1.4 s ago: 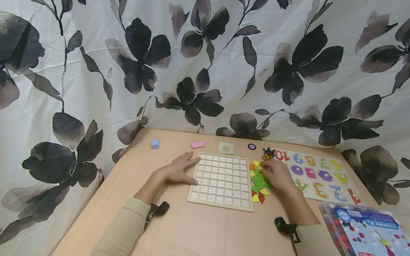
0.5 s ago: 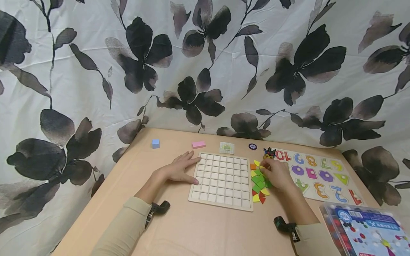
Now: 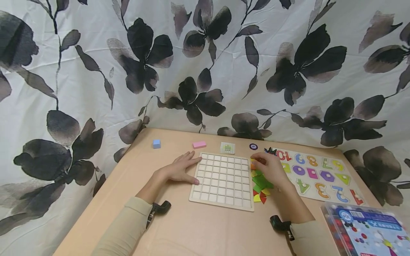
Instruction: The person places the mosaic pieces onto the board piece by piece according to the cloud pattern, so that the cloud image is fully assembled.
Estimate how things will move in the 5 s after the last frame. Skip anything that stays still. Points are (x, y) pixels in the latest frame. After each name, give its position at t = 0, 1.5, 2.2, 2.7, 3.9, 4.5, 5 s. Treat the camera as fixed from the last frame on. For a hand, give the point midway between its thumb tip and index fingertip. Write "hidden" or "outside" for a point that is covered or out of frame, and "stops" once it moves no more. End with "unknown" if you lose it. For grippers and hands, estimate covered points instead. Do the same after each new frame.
yellow triangle mosaic piece: (253, 161) (217, 163) stops
right hand: (251, 160) (217, 161) (216, 161) (232, 153) (251, 165) stops

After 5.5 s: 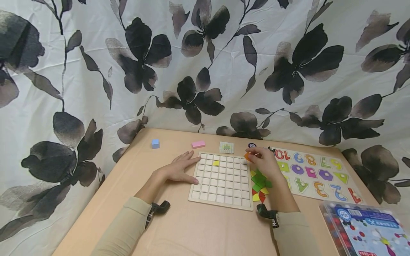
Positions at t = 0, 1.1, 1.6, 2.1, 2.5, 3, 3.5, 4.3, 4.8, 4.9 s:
orange square mosaic piece: (247, 156) (225, 159) (223, 163) stops
right hand: (247, 154) (225, 159) (223, 164) (222, 164) (223, 163) (228, 156) (243, 153) (251, 159) (253, 163) (253, 163)

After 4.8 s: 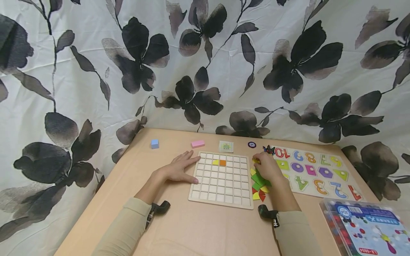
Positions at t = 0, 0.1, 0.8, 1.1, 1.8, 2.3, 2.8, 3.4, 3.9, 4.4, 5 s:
yellow triangle mosaic piece: (256, 161) (256, 161) (254, 162) (253, 158) (238, 157) (232, 159) (229, 162) stops
right hand: (253, 162) (253, 162) (251, 162) (250, 157) (238, 156) (231, 158) (228, 160) (227, 162) (227, 161) (238, 154) (256, 158)

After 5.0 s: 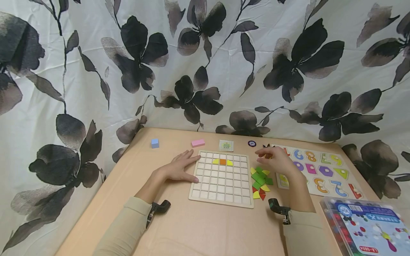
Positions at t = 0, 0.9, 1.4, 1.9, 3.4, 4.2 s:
yellow triangle mosaic piece: (266, 172) (265, 172) (266, 172) (265, 171) (223, 156) (209, 165)
right hand: (256, 158) (265, 174) (265, 174) (265, 172) (223, 156) (208, 164)

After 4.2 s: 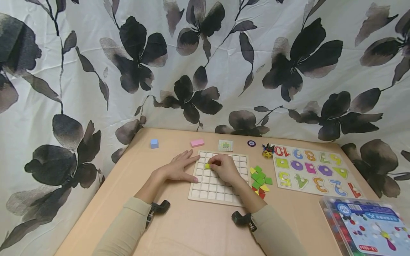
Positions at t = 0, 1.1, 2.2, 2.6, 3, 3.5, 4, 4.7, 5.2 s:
right hand: (207, 165) (206, 166) (226, 154) (243, 151) (252, 157) (256, 166) (255, 170) (256, 168) (254, 161)

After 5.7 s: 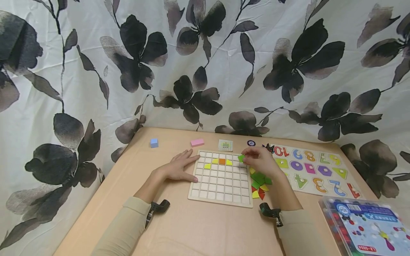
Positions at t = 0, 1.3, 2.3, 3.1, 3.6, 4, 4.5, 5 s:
green square mosaic piece: (242, 159) (216, 164) (215, 167) stops
right hand: (242, 158) (216, 165) (214, 169) (220, 162) (238, 158) (254, 162) (265, 174) (267, 182)

